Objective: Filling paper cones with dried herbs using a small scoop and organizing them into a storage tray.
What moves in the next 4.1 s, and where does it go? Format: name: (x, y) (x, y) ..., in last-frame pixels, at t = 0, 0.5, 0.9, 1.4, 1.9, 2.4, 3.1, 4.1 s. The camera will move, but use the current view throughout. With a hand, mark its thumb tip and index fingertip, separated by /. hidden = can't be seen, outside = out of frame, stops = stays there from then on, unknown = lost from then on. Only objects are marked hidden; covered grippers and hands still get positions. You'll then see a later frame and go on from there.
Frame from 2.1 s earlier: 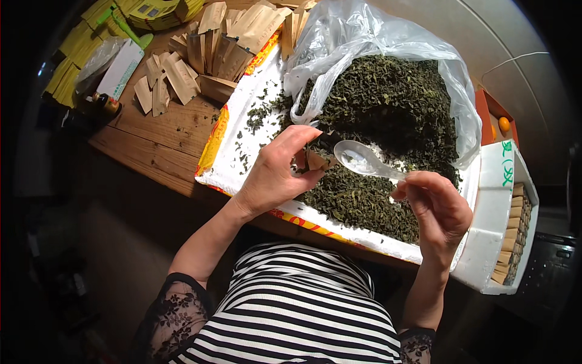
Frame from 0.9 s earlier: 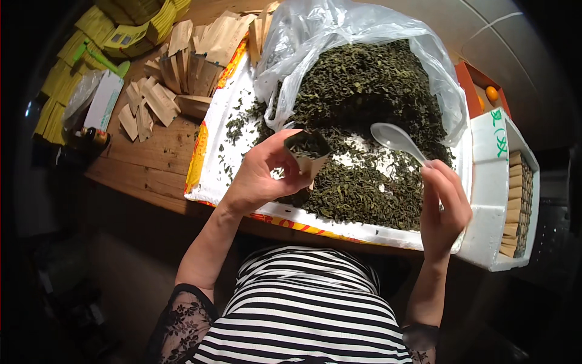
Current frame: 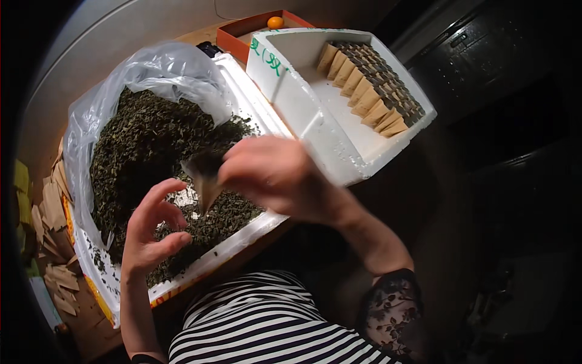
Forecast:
clear plastic spoon: (197, 176) (202, 176) (202, 176) (202, 176) (202, 176) (202, 176) (205, 174) (137, 214)
brown paper pouch: (206, 179) (392, 123) (383, 124) (384, 124) (378, 125) hidden hidden hidden
brown paper pouch: (62, 279) (62, 279) (62, 279) (62, 279) (62, 279) (62, 279) (58, 283) (114, 264)
left hand: (186, 237)/(178, 189) (145, 224)/(142, 194) (143, 232)/(139, 205) (147, 236)/(143, 210) (134, 243)/(127, 217) (89, 285)/(84, 282) (68, 275)/(58, 282) (120, 276)/(110, 258)
right hand: (235, 183)/(230, 175) (396, 111)/(401, 112) (390, 114)/(394, 115) (393, 116)/(397, 115) (380, 95)/(380, 90) (235, 173)/(231, 170) (240, 167)/(241, 166) (171, 199)/(165, 200)

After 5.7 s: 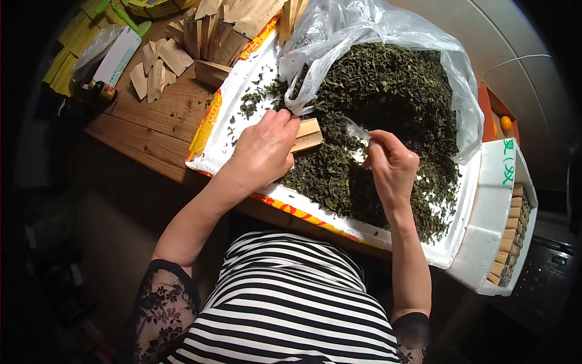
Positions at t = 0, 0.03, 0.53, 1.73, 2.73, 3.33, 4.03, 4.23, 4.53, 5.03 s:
clear plastic spoon: (357, 131) (355, 131) (356, 122) (376, 149) (356, 130) (351, 123) (364, 123) (360, 127) (374, 139) (375, 154)
brown paper pouch: (305, 136) (305, 135) (311, 136) (287, 142) (313, 144) (303, 141) (310, 150) (311, 153) (312, 146) (320, 138)
left hand: (282, 147)/(289, 134) (283, 147)/(290, 133) (294, 153)/(305, 117) (265, 152)/(282, 127) (302, 159)/(320, 119) (298, 161)/(305, 117) (305, 165)/(311, 126) (306, 169)/(315, 130) (305, 162)/(310, 121) (312, 153)/(313, 115)
right hand: (375, 141)/(370, 133) (374, 141)/(368, 134) (380, 150)/(381, 139) (394, 163)/(393, 154) (378, 165)/(375, 148) (388, 165)/(385, 147) (396, 160)/(397, 140) (392, 164)/(393, 145) (401, 184)/(407, 167) (414, 186)/(412, 167)

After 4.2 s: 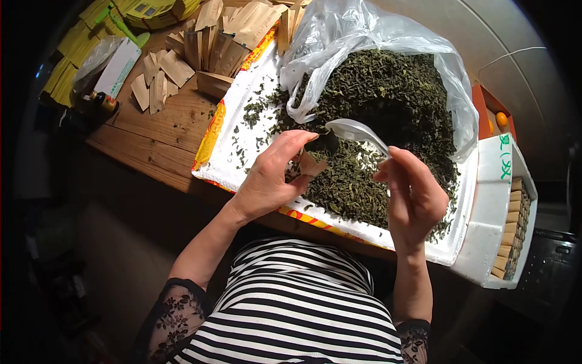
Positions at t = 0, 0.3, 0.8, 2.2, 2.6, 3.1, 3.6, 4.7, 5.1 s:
clear plastic spoon: (359, 133) (373, 143) (374, 157) (407, 184) (407, 184) (407, 184) (407, 184) (407, 184) (409, 179)
brown paper pouch: (314, 159) (314, 153) (320, 145) (426, 184) (524, 250) (496, 268) (492, 267) hidden hidden
left hand: (309, 175)/(316, 137) (308, 169)/(311, 129) (314, 160)/(314, 123) (406, 201)/(425, 165) (387, 158)/(399, 128) (370, 150)/(381, 126) (366, 155)/(377, 131) (285, 133)/(290, 111) (183, 93)/(175, 84)
right hand: (391, 166)/(391, 147) (402, 184)/(406, 168) (413, 185)/(410, 168) (447, 197)/(452, 191) (529, 263)/(529, 261) (502, 274)/(502, 274) (502, 271)/(503, 269) (404, 196)/(412, 201) (424, 192)/(424, 192)

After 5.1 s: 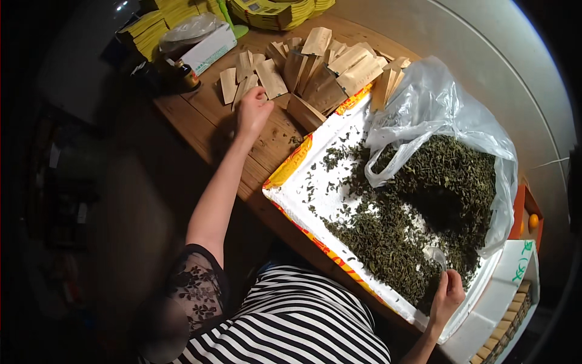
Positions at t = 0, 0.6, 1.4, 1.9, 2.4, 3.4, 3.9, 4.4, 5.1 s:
clear plastic spoon: (438, 258) (438, 258) (448, 274) (426, 281) (433, 264) (440, 259) (426, 252) (447, 236) (438, 230)
brown paper pouch: (306, 113) (314, 112) (344, 179) (367, 228) (396, 236) (382, 212) (398, 224) (400, 225) (395, 222)
left hand: (275, 104)/(269, 92) (303, 122)/(315, 97) (320, 180)/(343, 156) (349, 219)/(356, 214) (376, 231)/(390, 221) (362, 207)/(372, 203) (377, 218)/(386, 213) (390, 232)/(407, 211) (384, 232)/(403, 207)
right hand: (445, 274)/(445, 274) (444, 275)/(445, 271) (455, 290)/(457, 284) (434, 287)/(432, 284) (440, 265)/(436, 263) (448, 270)/(448, 266) (434, 257)/(431, 254) (446, 261)/(449, 252) (439, 256)/(442, 245)

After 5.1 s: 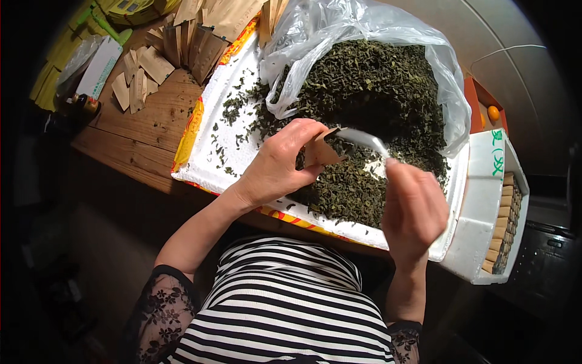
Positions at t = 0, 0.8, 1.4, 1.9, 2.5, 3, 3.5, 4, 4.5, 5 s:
clear plastic spoon: (366, 140) (363, 153) (397, 162) (398, 148) (396, 153) (403, 180) (408, 181) (414, 182) stops
brown paper pouch: (320, 151) (325, 156) (322, 141) (331, 154) (341, 158) (339, 148) (359, 166) (522, 207) (494, 176) (492, 174)
left hand: (317, 167)/(325, 131) (319, 167)/(336, 134) (314, 154)/(332, 120) (334, 185)/(341, 144) (337, 188)/(352, 158) (338, 179)/(350, 132) (351, 187)/(375, 151) (368, 187)/(380, 151) (309, 141)/(318, 115) (315, 141)/(319, 118)
right hand: (389, 172)/(385, 158) (389, 172)/(388, 164) (419, 179)/(418, 169) (419, 180)/(426, 166) (414, 181)/(420, 172) (417, 194)/(419, 186) (402, 191)/(412, 182) (527, 225)/(527, 220) (503, 176)/(502, 178) (503, 173)/(501, 175)

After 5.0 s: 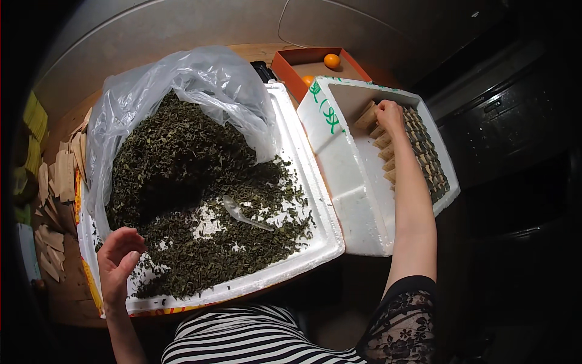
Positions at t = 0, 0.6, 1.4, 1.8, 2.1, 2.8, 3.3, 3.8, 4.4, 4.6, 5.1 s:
clear plastic spoon: (244, 215) (244, 215) (227, 212) (197, 281) (234, 208) (276, 190) (281, 198) (244, 195) (179, 240) (172, 247) (256, 213)
brown paper pouch: (55, 266) (55, 266) (55, 266) (55, 266) (55, 266) (57, 252) (57, 266) (143, 252) (158, 254) (159, 254) (145, 251)
left hand: (136, 254)/(135, 230) (143, 257)/(140, 229) (81, 276)/(76, 267) (81, 272)/(77, 263) (80, 267)/(76, 258) (63, 257)/(58, 259) (67, 275)/(57, 268) (155, 264)/(143, 238) (166, 259)/(157, 239) (167, 260)/(157, 240) (154, 263)/(144, 240)
right hand: (377, 107)/(377, 110) (391, 103)/(390, 97) (262, 227)/(260, 224) (221, 277)/(221, 274) (258, 208)/(256, 206) (296, 192)/(294, 191) (306, 200)/(301, 198) (253, 193)/(249, 190) (204, 246)/(190, 244) (201, 261)/(186, 256) (280, 212)/(272, 208)

